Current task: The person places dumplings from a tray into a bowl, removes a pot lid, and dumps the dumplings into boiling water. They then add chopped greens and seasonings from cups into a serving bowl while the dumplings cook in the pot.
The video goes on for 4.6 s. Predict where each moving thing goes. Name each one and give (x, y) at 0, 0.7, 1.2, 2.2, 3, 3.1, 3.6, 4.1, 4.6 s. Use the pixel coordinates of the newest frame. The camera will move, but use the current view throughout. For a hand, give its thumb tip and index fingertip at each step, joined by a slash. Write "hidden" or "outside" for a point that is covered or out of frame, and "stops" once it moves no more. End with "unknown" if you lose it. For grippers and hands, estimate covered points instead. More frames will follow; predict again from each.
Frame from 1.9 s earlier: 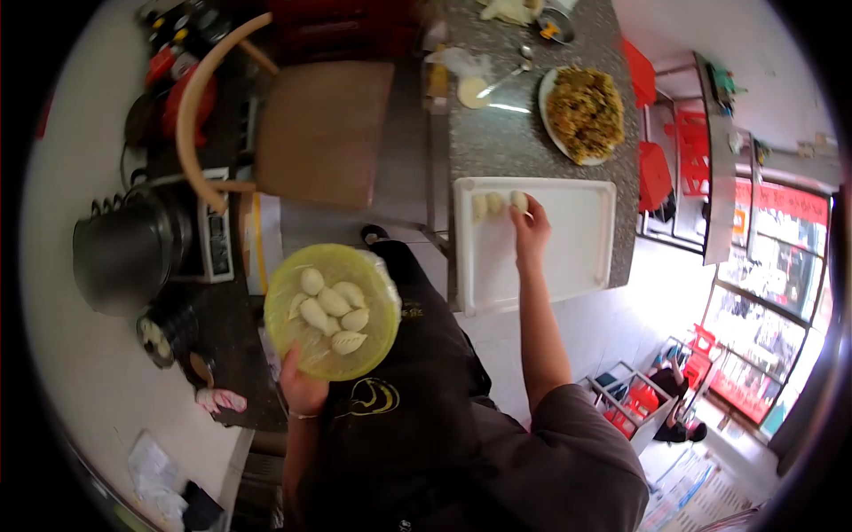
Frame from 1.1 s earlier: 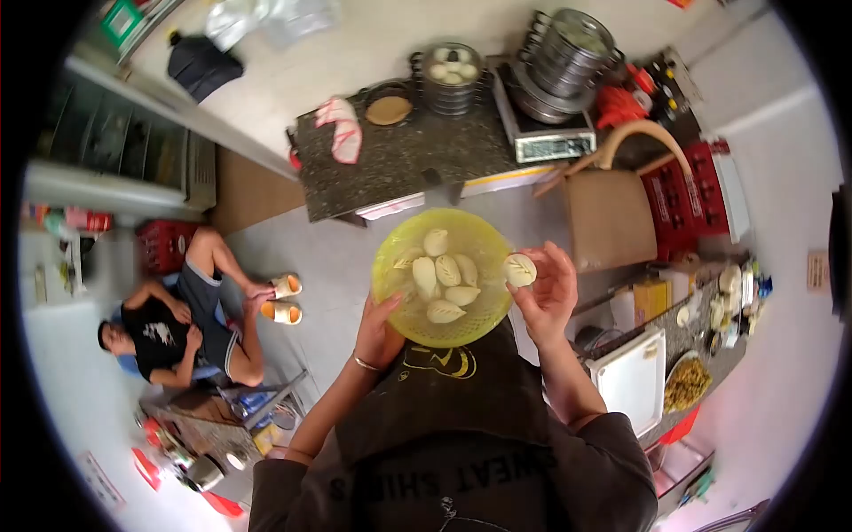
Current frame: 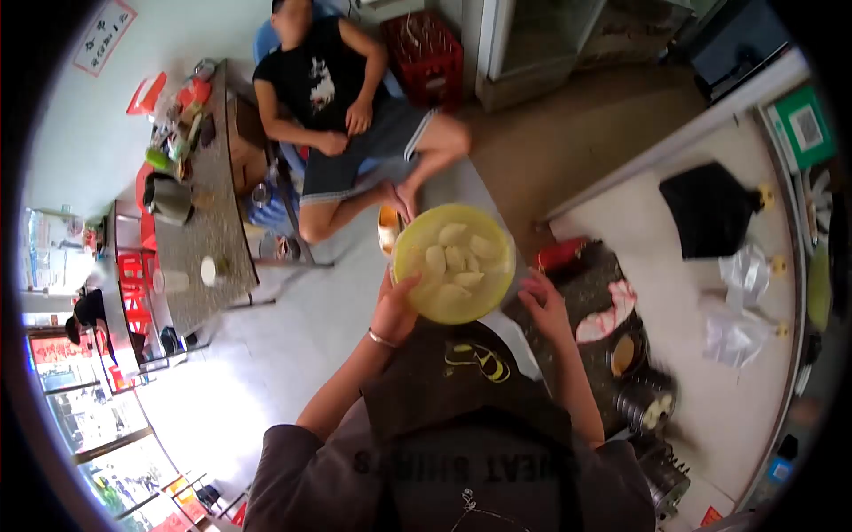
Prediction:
yellow plastic bowl with liner: (453, 263) (599, 38) (641, 19) (734, 72) (799, 199) (797, 209) (805, 307) (794, 324) (789, 268)
single white dumpling: (483, 247) (620, 35) (654, 30) hidden hidden hidden hidden hidden hidden
batch of white dumplings: (455, 262) outside outside (758, 71) (817, 204) (813, 216) (810, 303) (798, 320) (801, 258)
large metal pot lid with steel knob: hidden (730, 172) (730, 172) (740, 198) (773, 308) (771, 314) (765, 320) stops
skimmer with wooden handle: hidden hidden (736, 295) (736, 295) (736, 295) (736, 295) (736, 295) (736, 293) (751, 224)
left hand: (415, 272)/(419, 247) (574, 15)/(572, 15) (626, 5)/(630, 6) (728, 60)/(727, 64) (797, 180)/(798, 184) (794, 194)/(794, 197) (809, 294)/(806, 297) (803, 316)/(799, 320) (796, 275)/(793, 281)
right hand: (528, 293)/(538, 265) (616, 70)/(616, 68) (663, 53)/(665, 59) (752, 192)/(753, 199) (783, 311)/(781, 319) (781, 318)/(778, 324) (774, 322)/(772, 331) (759, 269)/(755, 266) (774, 216)/(766, 218)

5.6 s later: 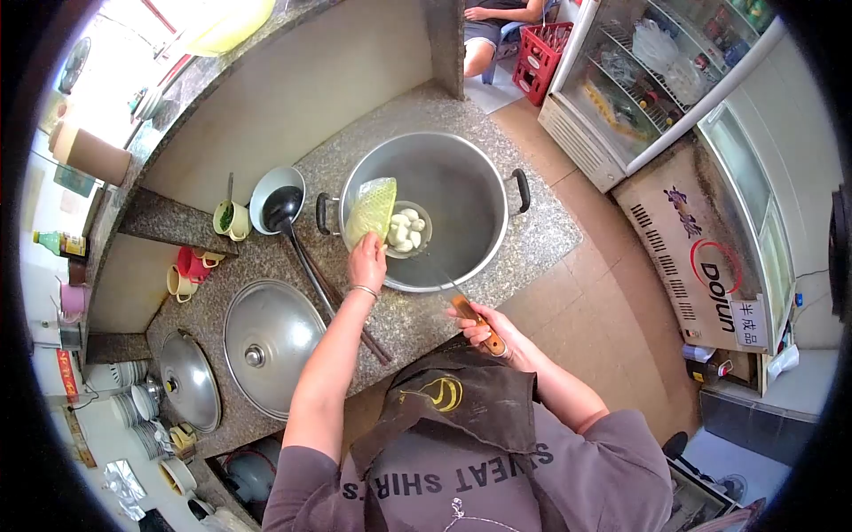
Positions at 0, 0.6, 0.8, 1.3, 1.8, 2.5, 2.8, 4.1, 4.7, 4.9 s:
yellow plastic bowl with liner: (370, 215) (315, 264) (293, 317) (294, 366) (297, 371) (302, 376) (303, 381) (299, 379) (209, 348) (82, 197)
batch of white dumplings: (405, 230) (428, 207) (425, 199) (420, 234) stops
skimmer with wooden handle: (449, 282) (457, 243) (456, 228) (451, 205) (469, 229) (459, 224) (448, 216) (439, 213) (308, 251) (311, 262)
left hand: (382, 247)/(376, 246) (319, 300)/(310, 308) (299, 348)/(295, 357) (302, 393)/(301, 402) (304, 402)/(303, 407) (307, 408)/(308, 410) (308, 413)/(308, 415) (301, 413)/(300, 411) (212, 409)/(205, 389) (86, 288)/(86, 260)
right hand: (472, 304)/(451, 312) (470, 259)/(471, 270) (465, 252)/(468, 259) (461, 238)/(468, 230) (468, 243)/(472, 253) (465, 248)/(469, 256) (452, 236)/(456, 245) (473, 285)/(475, 256) (333, 305)/(331, 279) (355, 332)/(350, 313)

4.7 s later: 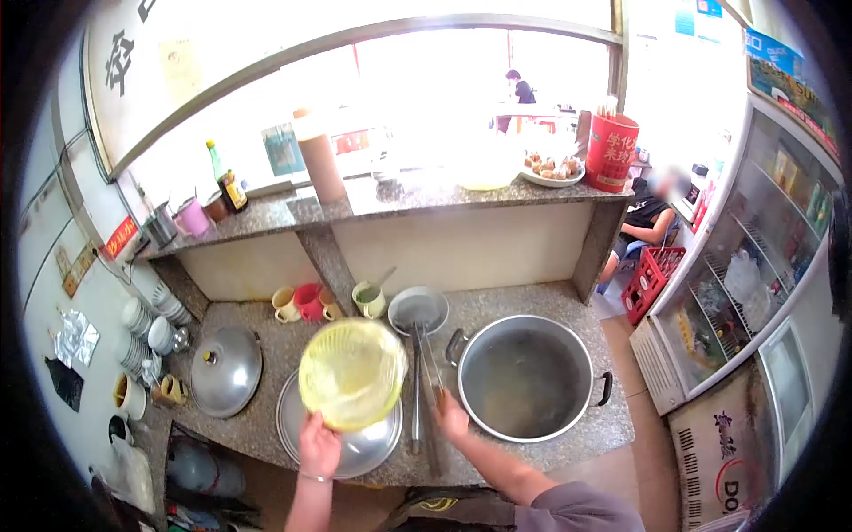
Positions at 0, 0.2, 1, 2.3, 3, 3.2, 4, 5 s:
yellow plastic bowl with liner: (353, 374) (395, 213) (478, 167) stops
large metal pot lid with steel knob: (343, 439) (343, 439) (343, 439) (343, 415) (383, 384) (474, 374) (523, 375) (497, 379)
white cloth with pink stripes: hidden hidden hidden hidden hidden (330, 449) (330, 449) (311, 443)
left hand: (318, 413)/(320, 396) (344, 263)/(349, 245) (400, 172)/(405, 176) (344, 403)/(337, 389) (378, 374)/(377, 360) (479, 364)/(485, 347) (539, 380)/(544, 353) (300, 468)/(302, 453)
right hand: (434, 409)/(444, 390) (434, 437)/(438, 422) (526, 488)/(521, 490) (541, 520)/(538, 523) (557, 523)/(555, 525) (558, 523)/(556, 524) (589, 531)/outside (313, 456)/(308, 435)

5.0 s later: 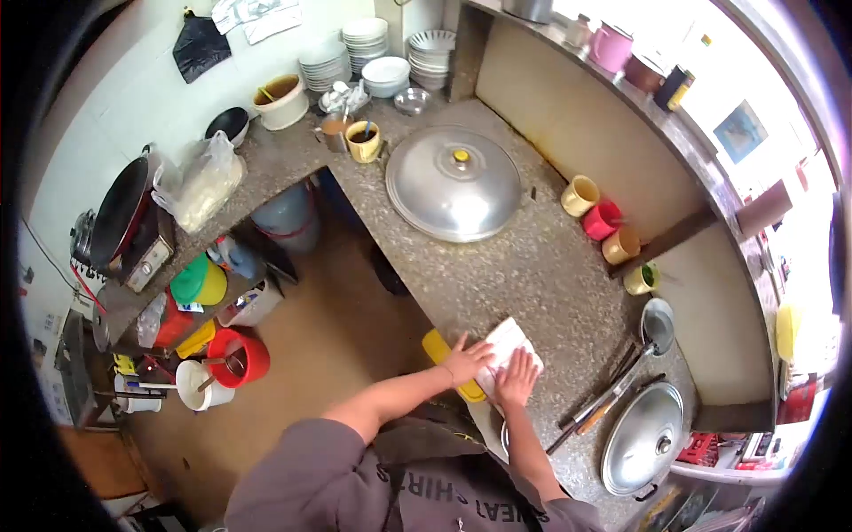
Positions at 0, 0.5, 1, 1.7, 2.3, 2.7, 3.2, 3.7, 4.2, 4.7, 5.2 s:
white serving bowl: (322, 52) (322, 52) (322, 52) (322, 54) (327, 35) (384, 79) (482, 237) (537, 342) (587, 361) (579, 356) (577, 358)
pale yellow cup of chopped greens: (642, 278) (642, 278) (642, 278) (642, 278) (642, 278) (642, 278) (642, 278) (642, 278) (642, 278) (643, 276) (634, 312)
flat-handled metal spoon: (669, 280) (669, 280) (669, 280) (669, 280) (669, 280) (669, 280) (669, 280) (669, 280) (669, 280) (669, 280) (605, 344)
left hand: (475, 369)/(491, 356) (362, 260)/(365, 250) (275, 162)/(276, 162) (255, 134)/(258, 135) (276, 78)/(275, 78) (368, 104)/(362, 103) (441, 233)/(438, 231) (432, 268)/(452, 263) (580, 281)/(582, 265) (640, 289)/(637, 293) (617, 310)/(610, 312)
right hand: (502, 370)/(520, 351) (502, 365)/(519, 349) (494, 234)/(501, 242) (333, 56)/(341, 64) (342, 28)/(349, 34) (404, 93)/(401, 104) (501, 282)/(495, 299) (546, 371)/(540, 383) (584, 393)/(577, 401) (578, 389)/(572, 399) (655, 343)/(655, 337)

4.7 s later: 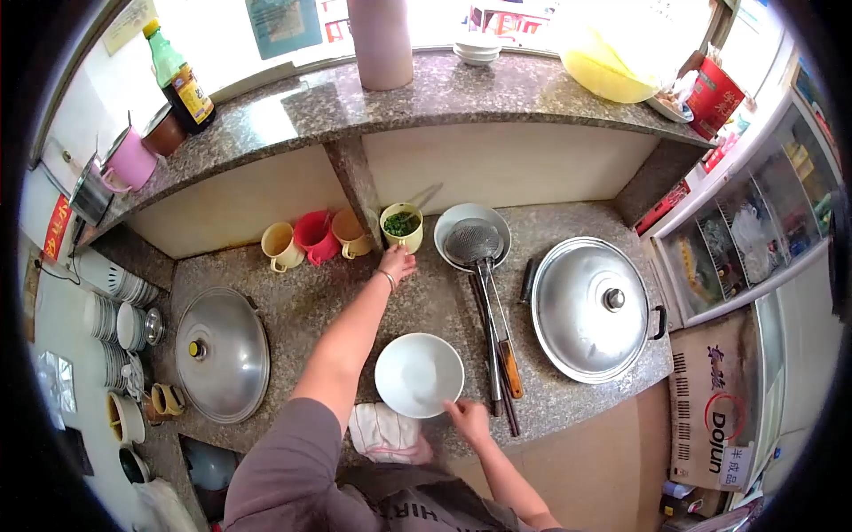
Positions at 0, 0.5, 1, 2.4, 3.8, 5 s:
pale yellow cup of chopped greens: (401, 226) (385, 327) (365, 377) (375, 396) (405, 240) (405, 240)
flat-handled metal spoon: (425, 198) (435, 326) (440, 361) (447, 381) (434, 226) (434, 226)
orange-yellow seasoning cup: (351, 231) (351, 231) (351, 231) (351, 231) (353, 229) (335, 408)
pink plastic spoon: (362, 210) (362, 210) (362, 210) (362, 210) (362, 210) (390, 398)
left hand: (406, 246)/(410, 250) (356, 365)/(357, 368) (342, 414)/(345, 415) (354, 429)/(353, 429) (352, 252)/(348, 249) (315, 439)/(311, 431)
right hand: (451, 401)/(461, 406) (435, 334)/(430, 323) (443, 372)/(426, 378) (454, 396)/(441, 399) (516, 473)/(535, 462) (378, 424)/(374, 423)

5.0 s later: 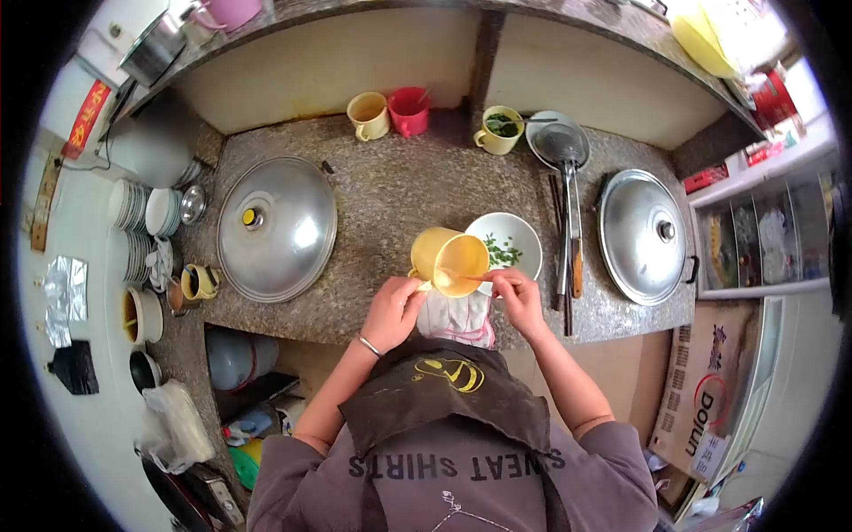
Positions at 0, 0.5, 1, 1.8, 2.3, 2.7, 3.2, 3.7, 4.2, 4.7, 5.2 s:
orange-yellow seasoning cup: (450, 262) (464, 251) (479, 270) (439, 255) (437, 245) (452, 212) (443, 123) stops
pink plastic spoon: (465, 277) (523, 260) (483, 275) (535, 261) (539, 259) (477, 223) (463, 125) hidden hidden hidden hidden
red plastic cup: (409, 110) (409, 110) (409, 110) (409, 110) (409, 110) (409, 110) (409, 110) (404, 124) (407, 223) (468, 270) (475, 277)
long metal spoon: (422, 97) (422, 97) (422, 97) (422, 97) (422, 97) (422, 97) (422, 97) (422, 97) (423, 227) (493, 280) (570, 270)
left hand: (424, 296)/(419, 287) (440, 283)/(435, 282) (452, 299)/(447, 292) (418, 288)/(414, 285) (415, 275)/(411, 274) (426, 240)/(424, 244) (438, 144)/(434, 137) (400, 141)/(401, 144) (384, 253)/(391, 254) (439, 302)/(444, 300) (448, 304)/(454, 304)
right hand: (496, 280)/(489, 281) (558, 287)/(555, 278) (516, 294)/(511, 286) (574, 274)/(564, 269) (572, 265)/(562, 262) (517, 233)/(512, 224) (559, 334)/(555, 332) (543, 356)/(546, 350) (479, 270)/(495, 234) (532, 286)/(526, 279) (599, 297)/(597, 286)

